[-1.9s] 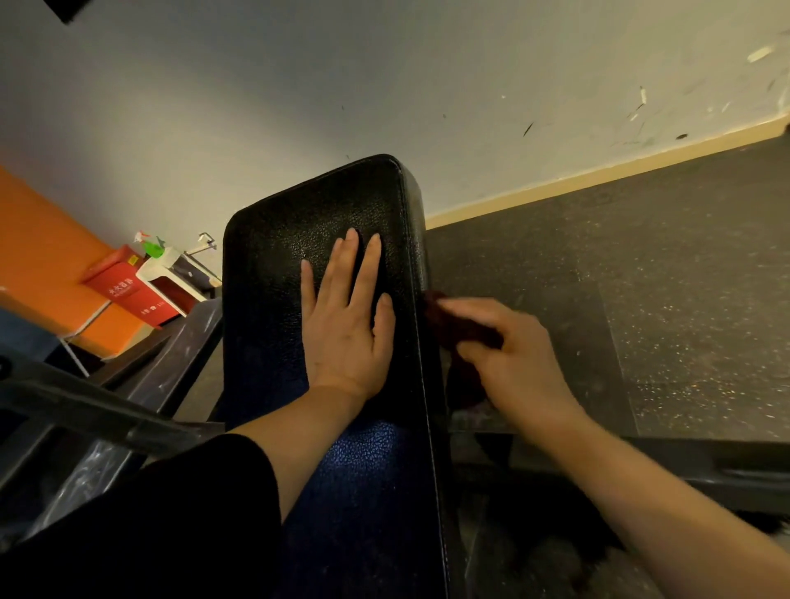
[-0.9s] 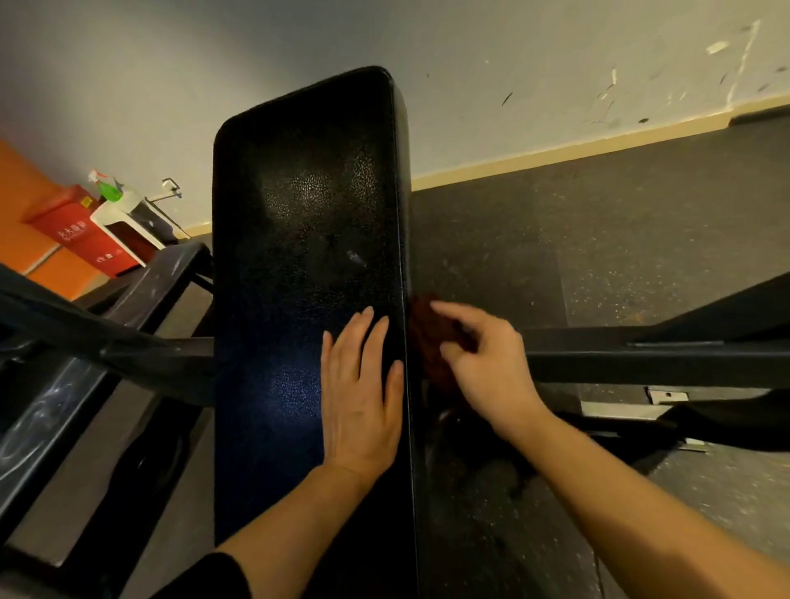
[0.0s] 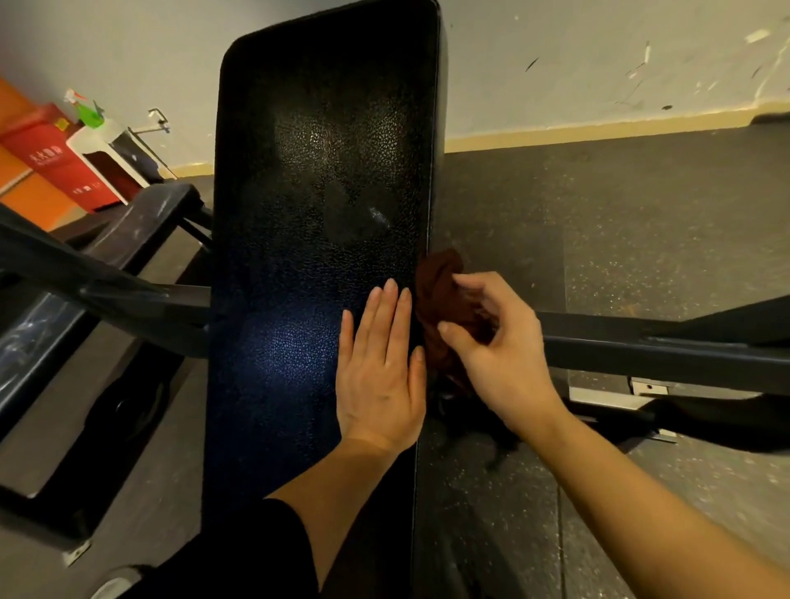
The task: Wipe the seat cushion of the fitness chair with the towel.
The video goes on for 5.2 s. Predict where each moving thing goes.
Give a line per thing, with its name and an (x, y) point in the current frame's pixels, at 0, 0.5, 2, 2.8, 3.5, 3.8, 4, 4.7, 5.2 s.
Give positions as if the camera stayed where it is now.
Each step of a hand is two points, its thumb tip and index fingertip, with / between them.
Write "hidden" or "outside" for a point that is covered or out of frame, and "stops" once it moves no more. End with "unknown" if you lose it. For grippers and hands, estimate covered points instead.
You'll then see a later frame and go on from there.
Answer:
reddish-brown towel: (447, 309) (403, 218) (425, 201) (447, 295) (446, 471) (428, 585) (390, 441) (345, 540) (350, 541)
left hand: (415, 342)/(399, 290) (361, 336)/(339, 293) (393, 340)/(367, 280) (398, 440)/(375, 386) (387, 564)/(365, 508) outside/(358, 575) outside/(354, 591) outside outside
right hand: (442, 323)/(446, 278) (413, 271)/(380, 235) (425, 236)/(423, 186) (438, 324)/(444, 267) (447, 514)/(442, 449) outside/(421, 571) (405, 510)/(385, 449) outside/(353, 561) outside/(359, 558)

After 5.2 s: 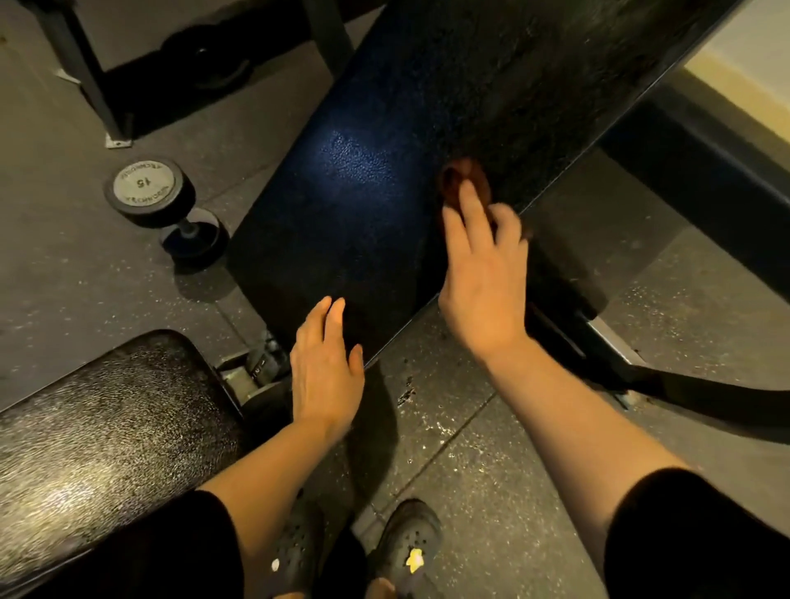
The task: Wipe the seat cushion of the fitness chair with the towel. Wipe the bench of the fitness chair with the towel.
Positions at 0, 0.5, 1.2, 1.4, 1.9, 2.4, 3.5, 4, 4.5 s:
reddish-brown towel: (464, 188) (440, 222) (453, 154) (383, 269) (299, 391) outside hidden hidden outside
left hand: (357, 342)/(337, 293) (354, 347)/(339, 298) (385, 299)/(367, 250) (342, 347)/(320, 301) (282, 389)/(273, 355) unknown
right hand: (461, 268)/(459, 207) (442, 294)/(433, 247) (454, 255)/(446, 182) (390, 350)/(378, 294) (318, 414)/(289, 386) outside unknown

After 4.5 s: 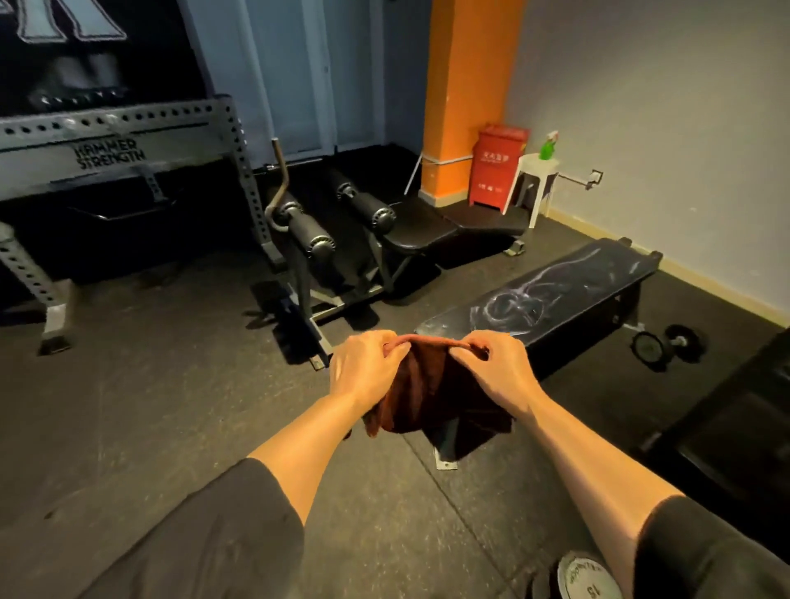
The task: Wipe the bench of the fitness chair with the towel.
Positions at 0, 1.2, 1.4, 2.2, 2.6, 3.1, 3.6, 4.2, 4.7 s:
reddish-brown towel: (432, 385) (468, 250) (487, 268) (472, 316) (467, 328) (460, 337) (439, 329) (445, 344) (453, 354)
left hand: (404, 335)/(400, 351) (463, 241)/(469, 238) (480, 259)/(485, 258) (478, 310)/(481, 309) (481, 320)/(493, 330) (474, 320)/(488, 337) (458, 322)/(471, 341) (464, 323)/(478, 350) (464, 324)/(478, 350)
right hand: (454, 351)/(457, 360) (481, 259)/(480, 258) (497, 277)/(494, 272) (456, 320)/(465, 316) (454, 332)/(458, 346) (472, 327)/(478, 339) (452, 325)/(445, 339) (461, 339)/(453, 354) (466, 348)/(460, 364)

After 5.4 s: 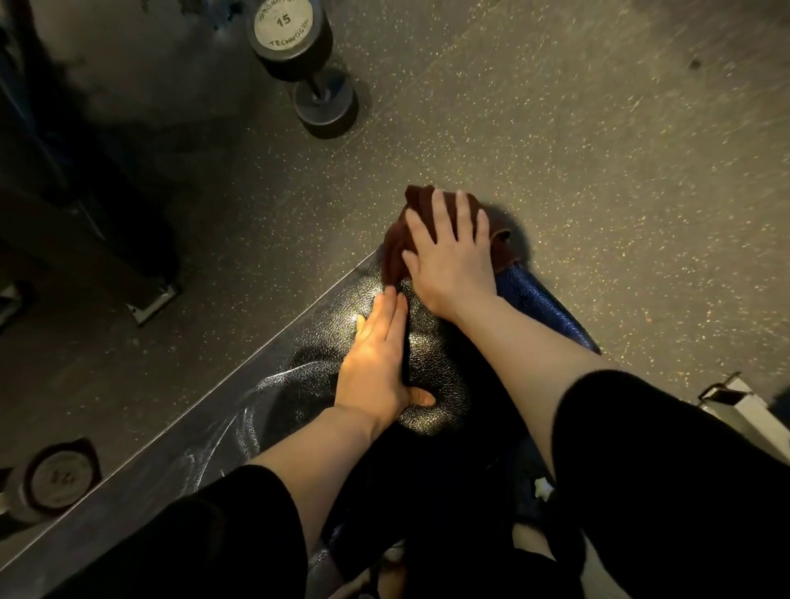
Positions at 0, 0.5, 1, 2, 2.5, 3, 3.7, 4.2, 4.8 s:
reddish-brown towel: (442, 237) (442, 239) (504, 369) (548, 379) (533, 343) (521, 333) (493, 296) (452, 274) (428, 276)
left hand: (438, 399)/(400, 285) (438, 400)/(400, 286) (433, 427)/(416, 352) (459, 457)/(441, 379) (459, 455)/(441, 379) (456, 453)/(439, 379) (420, 413)/(381, 340) (400, 402)/(354, 302) (399, 399)/(351, 303)
right hand: (409, 249)/(414, 207) (410, 252)/(417, 204) (437, 402)/(443, 353) (515, 403)/(514, 345) (498, 365)/(506, 312) (493, 353)/(507, 300) (457, 321)/(460, 267) (421, 300)/(426, 249) (397, 312)/(384, 266)

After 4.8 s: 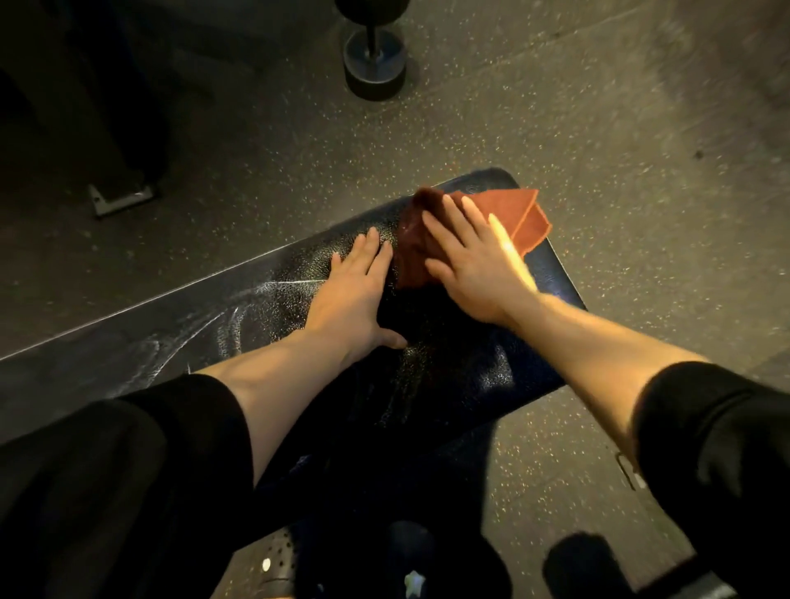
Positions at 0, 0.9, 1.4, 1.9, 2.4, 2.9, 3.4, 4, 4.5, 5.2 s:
reddish-brown towel: (469, 230) (379, 236) (409, 273) (491, 312) (478, 363) (480, 397) (485, 423) (536, 401) (504, 462) (518, 422)
left hand: (405, 342)/(386, 231) (360, 341)/(319, 262) (350, 388)/(317, 330) (363, 426)/(339, 382) (391, 457)/(363, 403) (391, 459)/(362, 403) (376, 465)/(402, 416) (410, 496)/(415, 445) (443, 492)/(467, 434) (431, 496)/(466, 434)
right hand: (427, 257)/(426, 208) (336, 263)/(335, 214) (372, 298)/(371, 249) (441, 318)/(455, 272) (424, 381)/(436, 329) (429, 417)/(441, 365) (445, 447)/(453, 400) (562, 436)/(542, 394) (529, 458)/(531, 436) (517, 424)/(544, 405)

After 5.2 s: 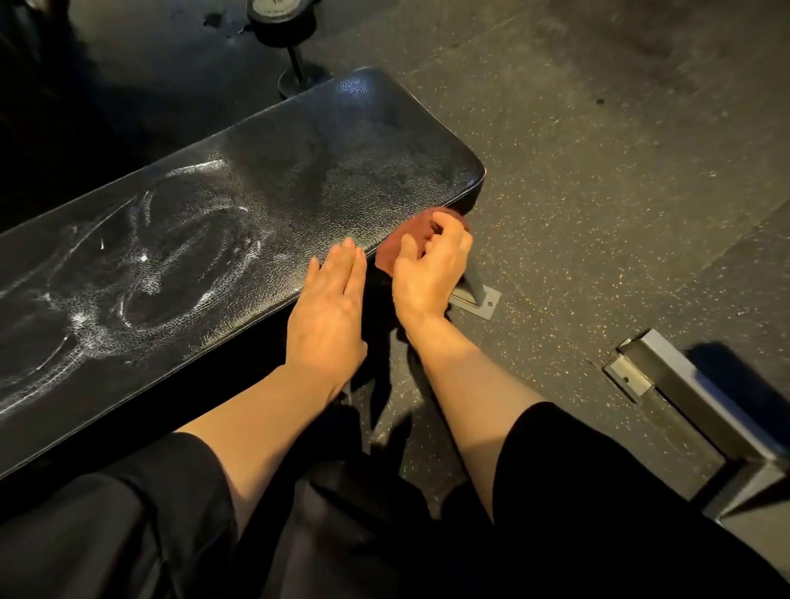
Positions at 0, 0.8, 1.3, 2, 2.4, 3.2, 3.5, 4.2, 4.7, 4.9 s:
reddish-brown towel: (415, 240) (407, 260) (383, 257) (251, 262) (231, 265) (248, 232) (271, 193) (242, 240) (212, 192) (196, 231)
left hand: (350, 336)/(357, 243) (354, 338)/(356, 243) (278, 329)/(263, 265) (211, 315)/(181, 270) (211, 321)/(173, 281) (218, 320)/(186, 279) (213, 320)/(181, 275) (211, 318)/(187, 277) (182, 302)/(150, 265) (163, 302)/(134, 264)
right hand: (413, 239)/(433, 216) (434, 250)/(429, 235) (401, 263)/(394, 234) (244, 291)/(243, 243) (227, 302)/(227, 254) (217, 263)/(239, 213) (245, 216)/(270, 179) (220, 270)/(243, 218) (176, 217)/(212, 175) (174, 271)/(190, 222)

